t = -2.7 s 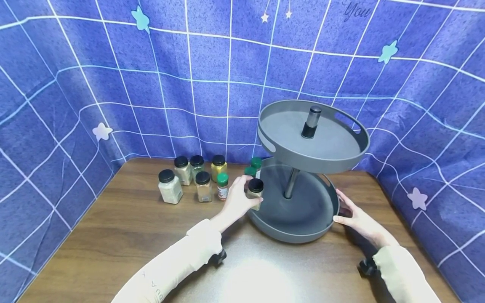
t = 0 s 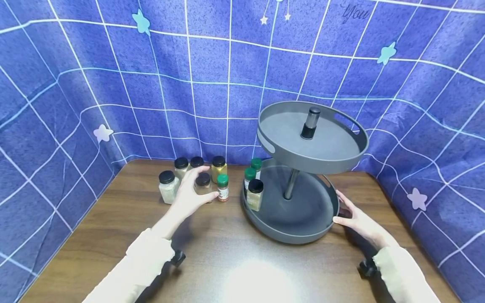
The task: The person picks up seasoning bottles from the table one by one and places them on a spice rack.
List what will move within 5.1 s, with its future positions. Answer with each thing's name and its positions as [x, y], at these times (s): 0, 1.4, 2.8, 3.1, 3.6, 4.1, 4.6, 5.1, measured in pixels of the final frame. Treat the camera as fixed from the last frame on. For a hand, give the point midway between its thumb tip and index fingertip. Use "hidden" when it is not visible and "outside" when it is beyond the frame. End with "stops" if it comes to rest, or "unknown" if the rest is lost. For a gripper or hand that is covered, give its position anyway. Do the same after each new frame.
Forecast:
black-lidded jar of orange-brown seasoning: [204, 186] [204, 186] [205, 188] [205, 187] [206, 186] [207, 182] [209, 177] [215, 172]
left hand: [208, 181] [199, 181] [199, 181] [199, 180] [200, 177] [200, 172] [205, 166] [210, 162]

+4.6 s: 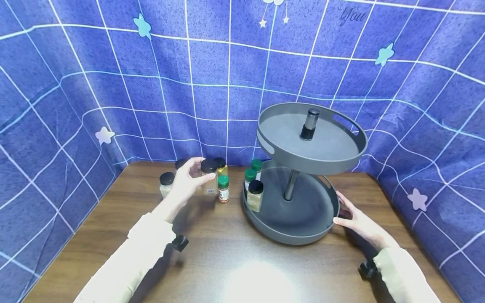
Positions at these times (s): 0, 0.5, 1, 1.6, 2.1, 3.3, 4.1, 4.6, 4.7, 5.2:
black-lidded jar of orange-brown seasoning: [209, 178] [215, 172] [227, 170] [247, 172] [262, 180] [272, 201] [271, 208] [268, 209] stops
left hand: [205, 168] [210, 163] [224, 160] [244, 162] [260, 170] [271, 194] [270, 205] [267, 206] stops

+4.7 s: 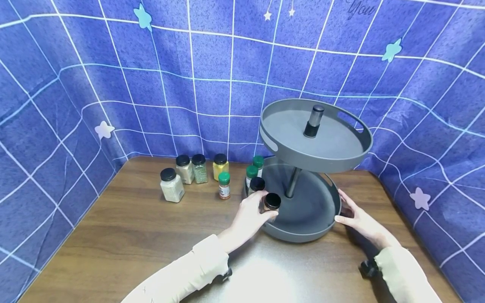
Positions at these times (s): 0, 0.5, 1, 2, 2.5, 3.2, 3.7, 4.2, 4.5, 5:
black-lidded jar of orange-brown seasoning: [271, 207] [270, 207] [256, 191] stops
left hand: [268, 204] [267, 202] [252, 200] [247, 212] [253, 218] [252, 214] [248, 209] [246, 205] [246, 201] [245, 198]

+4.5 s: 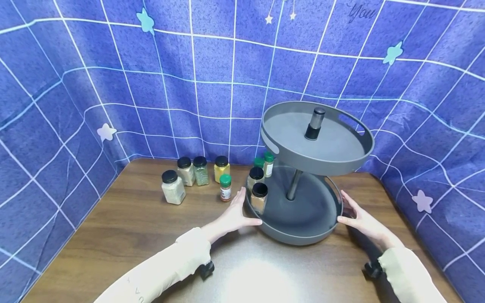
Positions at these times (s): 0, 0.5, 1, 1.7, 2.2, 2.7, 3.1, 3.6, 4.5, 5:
left hand: [247, 204] [246, 200] [246, 203] [249, 216] [251, 220] [250, 216] [249, 212] unknown

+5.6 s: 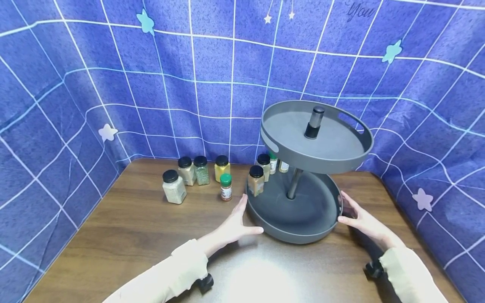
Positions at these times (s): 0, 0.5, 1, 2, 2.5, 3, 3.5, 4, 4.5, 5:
left hand: [248, 211] [250, 215] [249, 211] [247, 203] [246, 198] [246, 196] [244, 196] [243, 193] [239, 189] [227, 183]

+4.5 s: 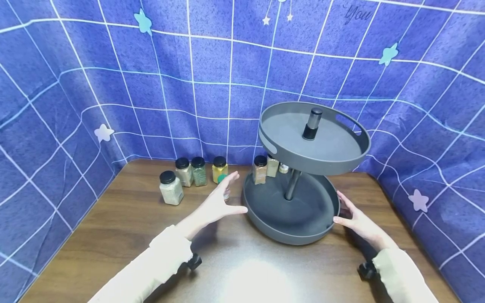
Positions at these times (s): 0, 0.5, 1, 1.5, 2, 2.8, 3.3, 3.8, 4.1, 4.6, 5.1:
small green-capped bottle of red seasoning: [225, 189] [225, 189] [225, 189] [225, 189] [225, 189] [224, 188] [224, 187] [224, 188] [224, 187] [227, 180] [236, 171]
left hand: [237, 190] [224, 184] [218, 179] [216, 178] [218, 179] [219, 183] [219, 183] [219, 182] [220, 180] [223, 173] [232, 164]

